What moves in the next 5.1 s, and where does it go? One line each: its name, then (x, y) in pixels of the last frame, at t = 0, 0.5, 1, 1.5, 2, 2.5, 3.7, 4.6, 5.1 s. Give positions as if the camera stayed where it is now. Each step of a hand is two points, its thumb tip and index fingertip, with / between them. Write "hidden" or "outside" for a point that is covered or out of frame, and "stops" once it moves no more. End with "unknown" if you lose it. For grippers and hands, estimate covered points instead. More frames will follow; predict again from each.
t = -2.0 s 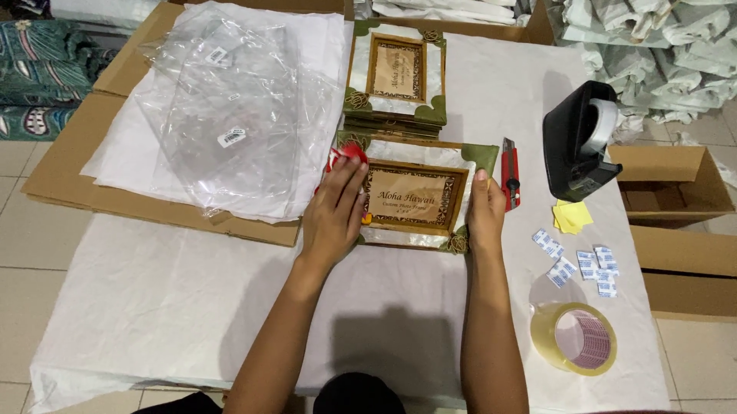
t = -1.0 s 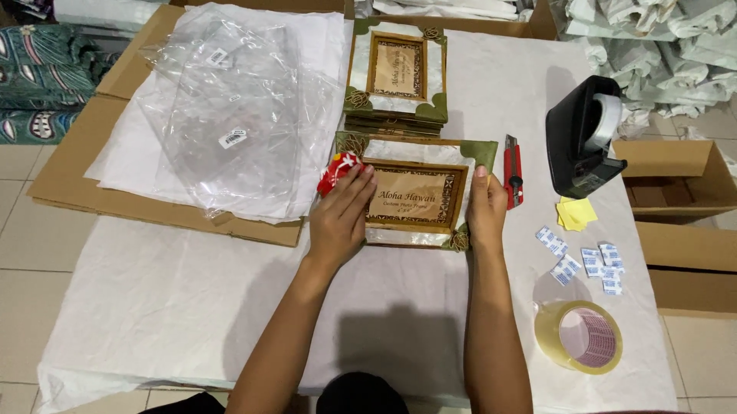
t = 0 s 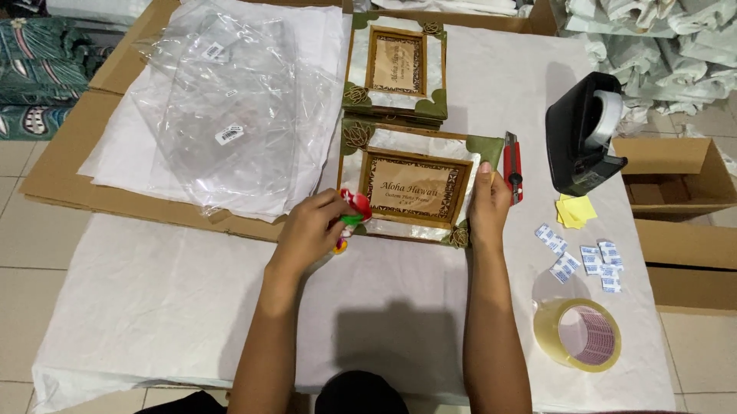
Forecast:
red floral cloth: (352, 212) (354, 213) (351, 178) (353, 194) (355, 213) (349, 175) (350, 190) (349, 169) (354, 218)
left hand: (344, 223)/(352, 216) (349, 222)/(355, 218) (339, 185)/(354, 176) (345, 198)/(351, 188) (347, 215)/(351, 207) (336, 184)/(351, 173) (336, 196)/(346, 198) (346, 181)/(359, 169) (345, 221)/(353, 220)

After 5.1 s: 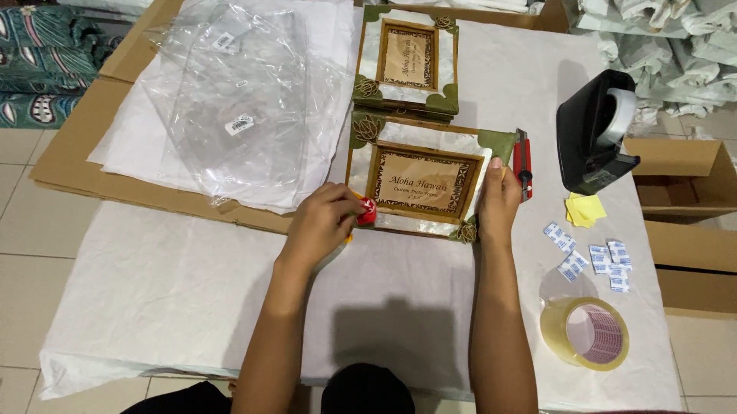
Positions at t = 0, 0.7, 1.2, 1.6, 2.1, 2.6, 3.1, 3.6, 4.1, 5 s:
red floral cloth: (363, 213) (393, 221) (422, 219) (404, 218) (390, 217) (432, 215) (407, 191) (392, 180) (441, 188) (395, 166)
left hand: (353, 216)/(361, 214) (386, 224)/(394, 223) (426, 233)/(436, 231) (402, 227)/(410, 225) (379, 223)/(391, 220) (430, 237)/(449, 221) (429, 225)/(427, 186) (429, 212)/(398, 169) (463, 223)/(463, 182) (408, 185)/(402, 153)

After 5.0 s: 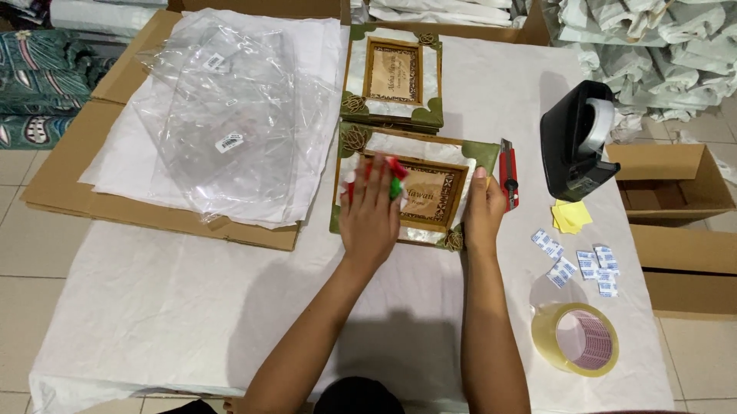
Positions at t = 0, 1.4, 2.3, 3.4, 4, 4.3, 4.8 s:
red floral cloth: (383, 178) (433, 199) (377, 180) (432, 208) (396, 216) (384, 196) (381, 176)
left hand: (397, 197)/(390, 166) (446, 227)/(457, 194) (392, 198)/(377, 163) (442, 248)/(461, 227) (383, 223)/(391, 221) (372, 198)/(379, 196) (378, 194)/(383, 171)

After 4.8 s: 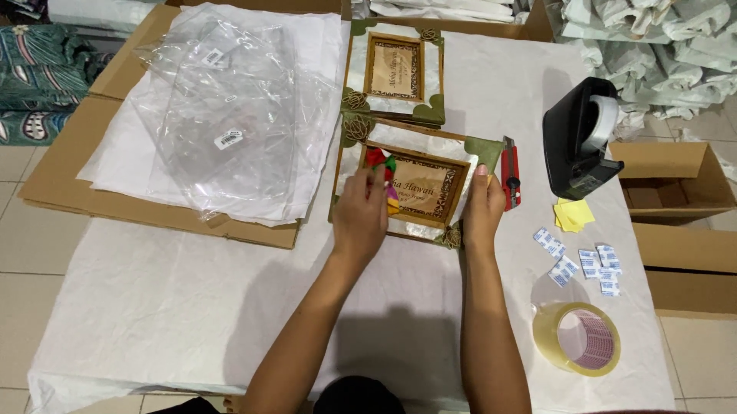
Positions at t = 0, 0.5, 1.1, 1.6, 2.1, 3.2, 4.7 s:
red floral cloth: (382, 173) (440, 189) (416, 186) (383, 174) (389, 177) (405, 202) (442, 204)
left hand: (379, 191)/(384, 168) (439, 225)/(451, 204) (438, 221)/(434, 192) (417, 206)/(399, 184) (431, 213)/(408, 180) (428, 256)/(415, 222) (462, 259)/(457, 224)

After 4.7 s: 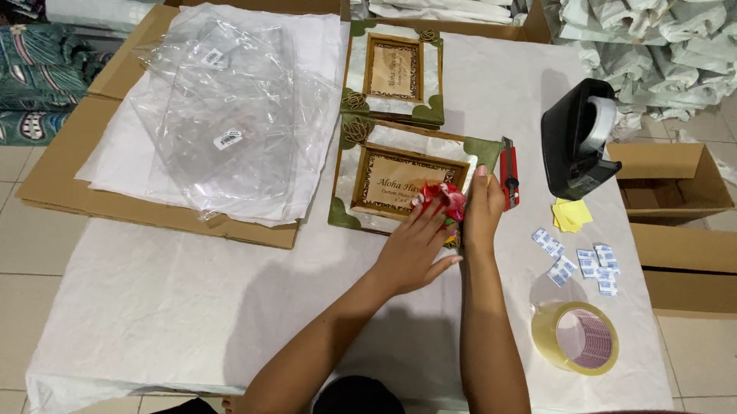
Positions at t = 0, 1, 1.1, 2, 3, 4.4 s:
green-cornered Aloha Hawaii photo frame: (410, 184) (430, 178) (439, 173) (427, 167) (406, 214) (405, 216)
red floral cloth: (440, 205) (381, 169) (375, 168) (340, 176) (337, 161) (330, 160)
left hand: (460, 259)/(455, 224) (410, 201)/(391, 178) (403, 197)/(384, 170) (315, 149)/(340, 148) (355, 177)/(339, 153) (354, 176)/(345, 157)
right hand: (483, 174)/(468, 182) (502, 172)/(483, 169) (516, 180)/(498, 178) (515, 188)/(489, 173) (446, 200)/(441, 182) (459, 187)/(449, 178)

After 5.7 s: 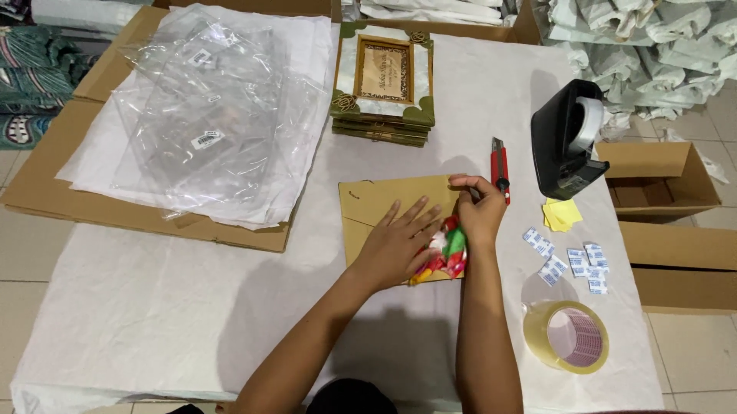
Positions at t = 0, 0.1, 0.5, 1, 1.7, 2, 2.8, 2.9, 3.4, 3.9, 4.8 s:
red floral cloth: (441, 251) (441, 248) (417, 229) (406, 200) (356, 170) (427, 219) (371, 189) (362, 183) (431, 229) (393, 200) (361, 177)
left hand: (437, 252)/(445, 223) (435, 246)/(440, 214) (385, 209)/(392, 179) (418, 230)/(424, 203) (361, 180)/(363, 168) (435, 240)/(445, 220) (377, 198)/(379, 177) (364, 191)/(365, 178) (441, 254)/(452, 232) (402, 221)/(407, 195) (364, 187)/(364, 164)
right hand: (463, 193)/(450, 184) (462, 194)/(449, 183) (461, 191)/(449, 182) (460, 189)/(449, 182) (461, 190)/(451, 181) (460, 189)/(450, 181) (460, 189)/(450, 181) (460, 189)/(450, 181) (461, 188)/(451, 181) (461, 189)/(451, 181) (446, 195)/(447, 179)

